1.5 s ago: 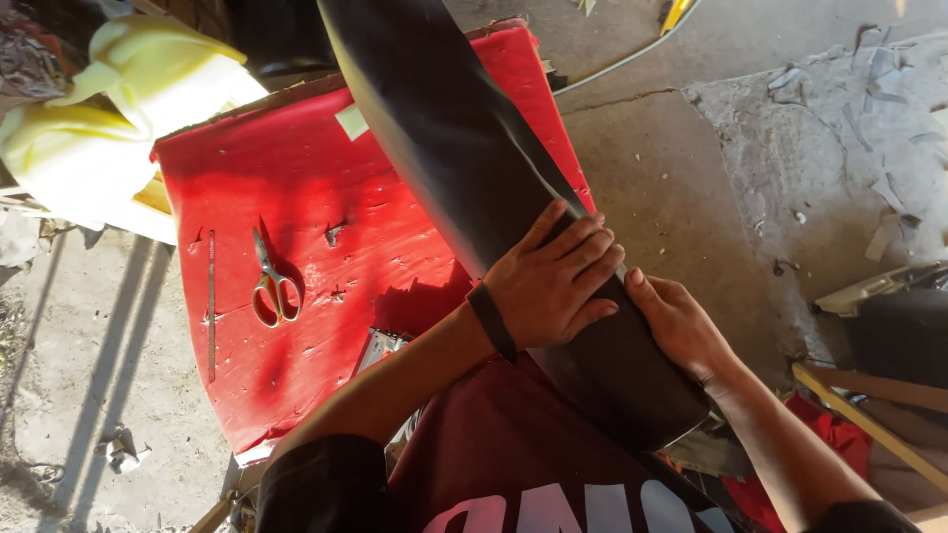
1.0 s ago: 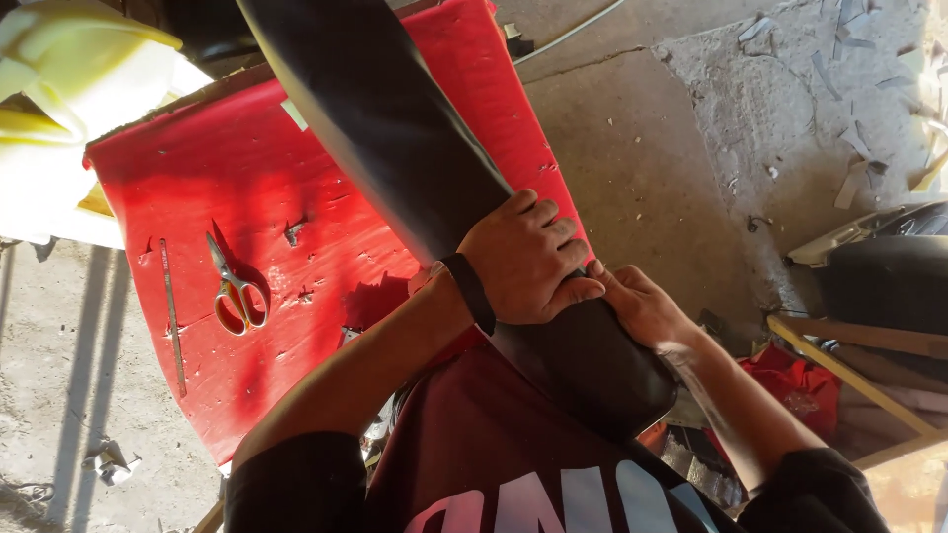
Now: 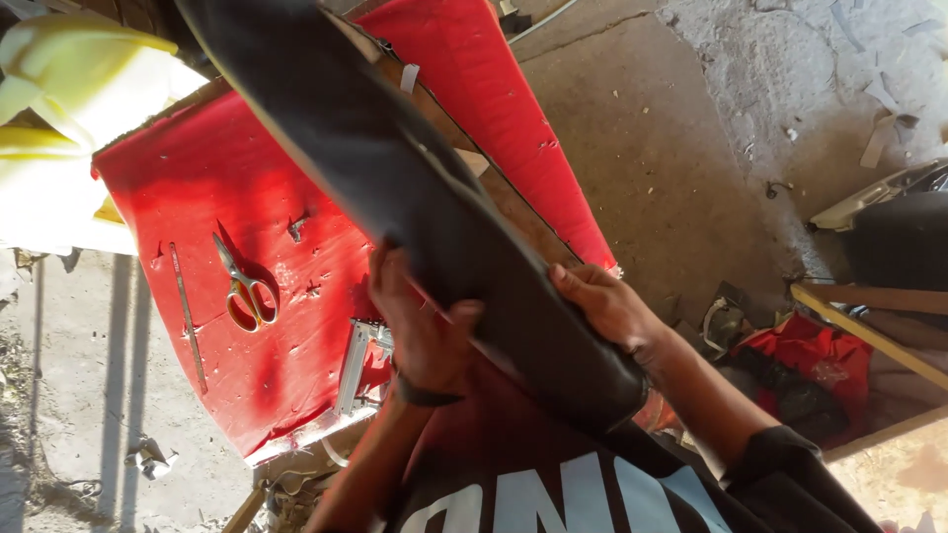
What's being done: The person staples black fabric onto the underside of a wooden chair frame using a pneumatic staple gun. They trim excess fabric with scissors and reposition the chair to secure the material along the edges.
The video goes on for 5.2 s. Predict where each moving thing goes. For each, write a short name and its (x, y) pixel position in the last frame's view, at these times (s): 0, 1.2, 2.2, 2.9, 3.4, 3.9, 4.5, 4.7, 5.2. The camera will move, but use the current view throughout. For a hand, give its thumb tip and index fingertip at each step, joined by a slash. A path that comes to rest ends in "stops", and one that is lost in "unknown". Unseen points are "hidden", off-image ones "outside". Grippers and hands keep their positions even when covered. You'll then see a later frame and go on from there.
wooden seat frame with black fabric: (407, 178) (414, 160) (417, 162) (417, 162) (419, 169) (413, 176) (426, 155) (421, 149) (413, 176)
pneumatic staple gun: (367, 367) (382, 360) (364, 331) (407, 349) (430, 363) (465, 373) outside outside (449, 523)
left hand: (482, 314)/(423, 257) (395, 381)/(367, 357) (392, 346)/(387, 346) (433, 367)/(419, 358) (456, 380)/(436, 379) (484, 387)/(466, 390) outside unknown
right hand: (547, 266)/(556, 313) (438, 294)/(455, 302) (451, 295)/(470, 308) (450, 293)/(465, 306) (448, 291)/(464, 303) (448, 292)/(463, 303) (450, 285)/(471, 293) (447, 285)/(463, 281) (486, 361)/(523, 333)

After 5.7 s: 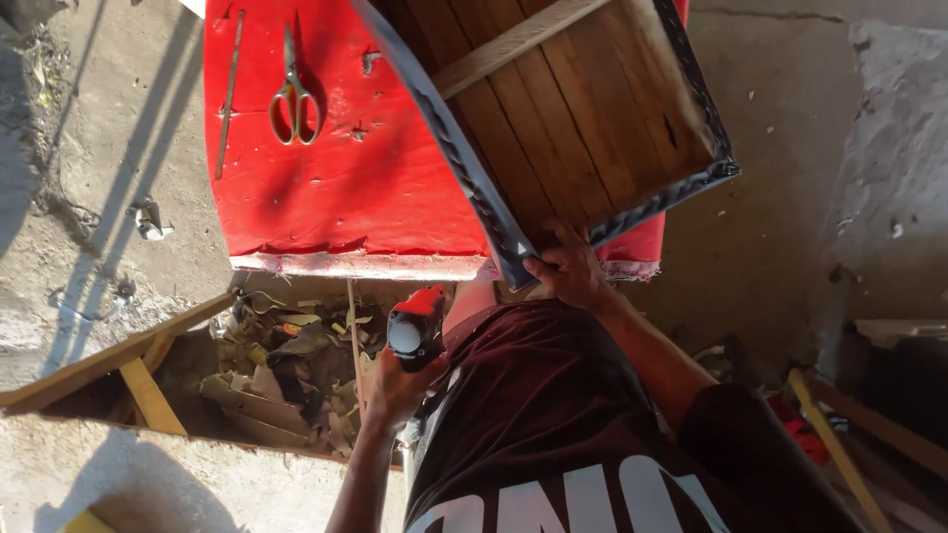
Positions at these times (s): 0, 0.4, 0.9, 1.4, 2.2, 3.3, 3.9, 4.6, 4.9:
wooden seat frame with black fabric: (541, 67) (528, 78) (528, 71) (523, 81) (521, 93) (530, 75) (520, 38) (491, 243) (508, 251)
pneumatic staple gun: (415, 329) (467, 307) (487, 303) (485, 313) (517, 321) (496, 306) (365, 231) (391, 211) (391, 211)
left hand: (454, 359)/(438, 355) (481, 343)/(470, 357) (494, 339)/(484, 343) (492, 354)/(485, 363) (535, 348)/(513, 344) (502, 346)/(495, 355) (392, 255)/(360, 224) (362, 91)/outside (403, 70)/(437, 26)
right hand: (525, 260)/(545, 266) (527, 259)/(545, 263) (527, 260)/(545, 267) (535, 283)/(557, 272) (533, 275)/(547, 270) (550, 260)/(543, 238) (460, 192)/(480, 159) (596, 379)/(605, 306) (633, 376)/(643, 294)

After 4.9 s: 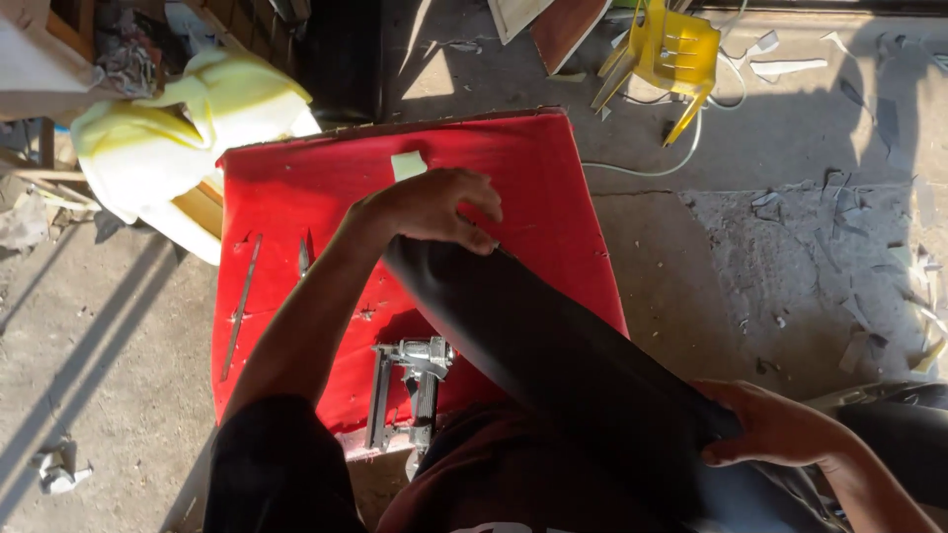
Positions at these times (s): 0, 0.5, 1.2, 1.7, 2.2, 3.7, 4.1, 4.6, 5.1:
wooden seat frame with black fabric: (570, 370) (578, 345) (588, 301) (584, 311) (580, 316) (538, 366) stops
pneumatic staple gun: (410, 385) (410, 385) (410, 385) (410, 385) (410, 385) outside outside (430, 509) (448, 523)
left hand: (485, 251)/(497, 224) (479, 226)/(471, 217) (507, 164)/(489, 172) (537, 138)/(520, 140) (607, 239)/(572, 208) outside outside outside outside
right hand: (702, 456)/(671, 389) (519, 274)/(542, 244) (531, 205)/(564, 230) (537, 211)/(558, 242) (526, 233)/(525, 251) (410, 443)/(435, 450) (417, 449)/(447, 453) (414, 455)/(445, 449) (411, 454)/(439, 449)

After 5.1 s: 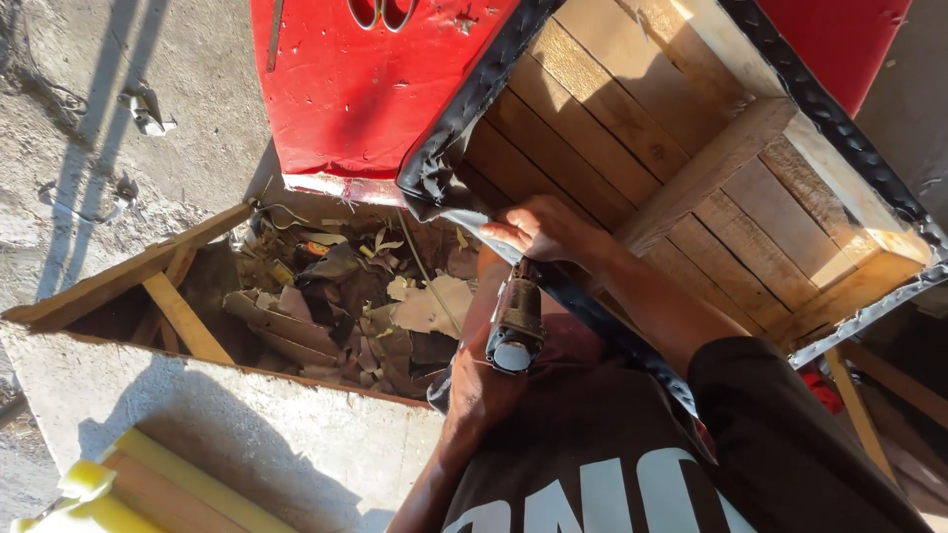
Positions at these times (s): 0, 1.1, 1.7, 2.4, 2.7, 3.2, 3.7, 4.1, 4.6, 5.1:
wooden seat frame with black fabric: (689, 185) (694, 190) (700, 183) (689, 197) (715, 214) (728, 347) (696, 327) (666, 297) (635, 309) (633, 321)
pneumatic staple gun: (515, 326) (537, 353) (556, 349) (380, 272) (369, 176) (357, 134) stops
left hand: (521, 345)/(508, 346) (539, 378)/(527, 348) (556, 382)/(541, 355) (406, 301)/(366, 273) (402, 199)/(363, 166) (463, 182)/(456, 57) (490, 6)/outside outside (464, 15)/(469, 19) (474, 6)/(482, 9)
right hand: (486, 232)/(519, 235) (555, 275)/(573, 272) (562, 271)/(569, 270) (533, 291)/(543, 245) (577, 300)/(598, 249) (685, 257)/(719, 285) (749, 137)/(705, 141) (543, 82)/outside (517, 48)/(491, 31) (499, 68)/(521, 26)

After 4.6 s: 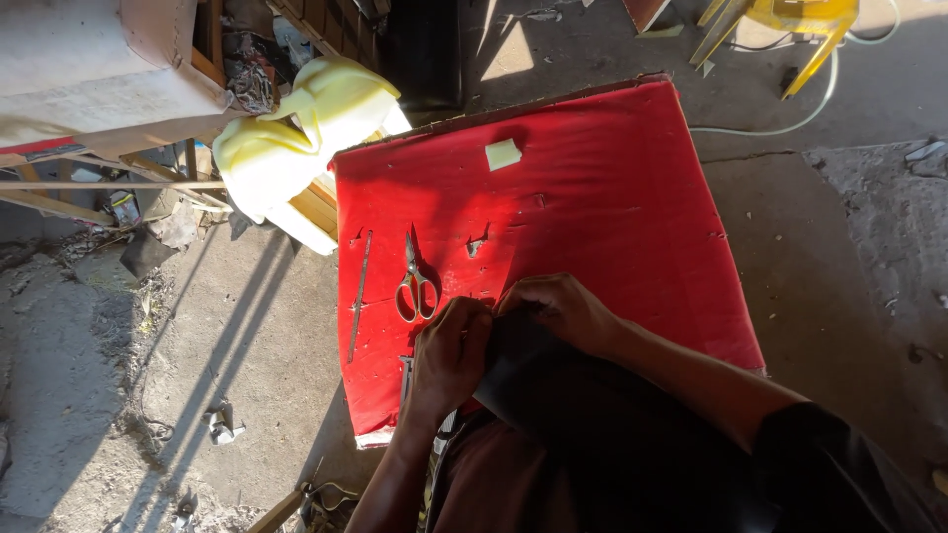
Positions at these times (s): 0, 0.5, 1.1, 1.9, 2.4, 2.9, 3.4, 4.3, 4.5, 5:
wooden seat frame with black fabric: (622, 429) (625, 438) (622, 432) (620, 395) (621, 328) (640, 307) (625, 355) (615, 378) (625, 393) (643, 421)
left hand: (487, 314)/(489, 314) (490, 309)/(493, 308) (512, 314)/(513, 305) (510, 276)/(508, 291) (536, 230)/(529, 236) (566, 230)/(540, 217) (535, 238)/(517, 252) (512, 248)/(495, 270) (515, 249)/(493, 260) (579, 309)/(529, 275)
right hand: (512, 318)/(499, 315) (507, 328)/(511, 309) (513, 319)/(521, 308) (518, 286)/(536, 297) (537, 233)/(567, 263) (549, 227)/(570, 254) (539, 251)/(552, 283) (520, 273)/(548, 305) (521, 274)/(549, 304) (517, 288)/(535, 327)

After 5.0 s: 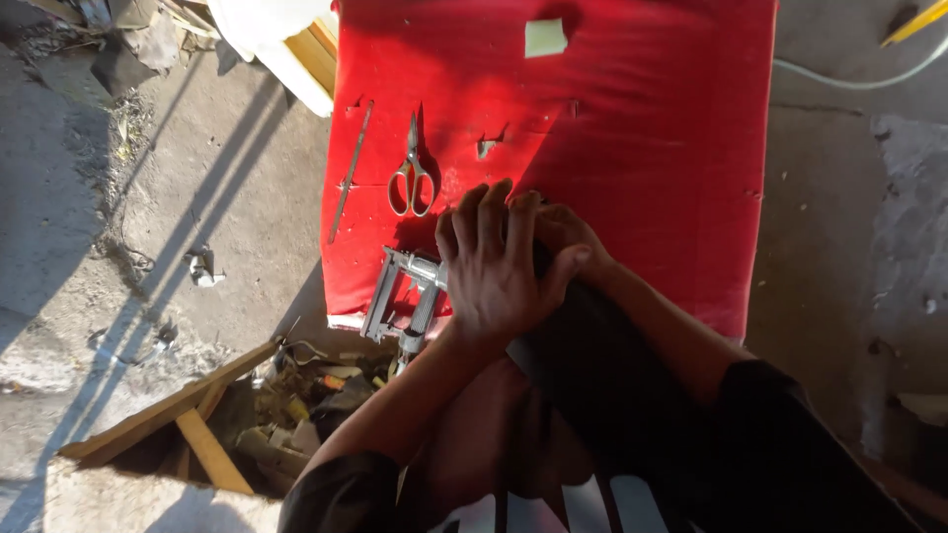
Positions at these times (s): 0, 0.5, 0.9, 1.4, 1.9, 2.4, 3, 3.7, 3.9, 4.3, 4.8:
wooden seat frame with black fabric: (615, 385) (578, 385) (608, 368) (685, 320) (688, 307) (679, 311) (679, 307) (676, 317) (676, 311) (683, 306) (700, 296)
pneumatic staple gun: (404, 296) (404, 296) (404, 296) (403, 302) (407, 302) (453, 284) (461, 274) (457, 298) (462, 301) (479, 303) (463, 325)
left hand: (584, 259)/(537, 206) (424, 303)/(415, 282) (494, 283)/(528, 278) (458, 303)/(425, 269) (415, 320)/(408, 317) (443, 314)/(439, 316) (443, 308)/(438, 310) (452, 331)/(442, 328) (466, 337)/(447, 337) (483, 332)/(463, 338) (468, 369)/(446, 378)
right hand: (520, 213)/(529, 259) (506, 236)/(513, 277) (537, 238)/(535, 267) (491, 245)/(527, 269) (481, 254)/(506, 273) (480, 256)/(505, 274) (487, 253)/(503, 270) (496, 254)/(512, 276) (498, 251)/(509, 272) (507, 252)/(522, 268) (514, 248)/(531, 270)

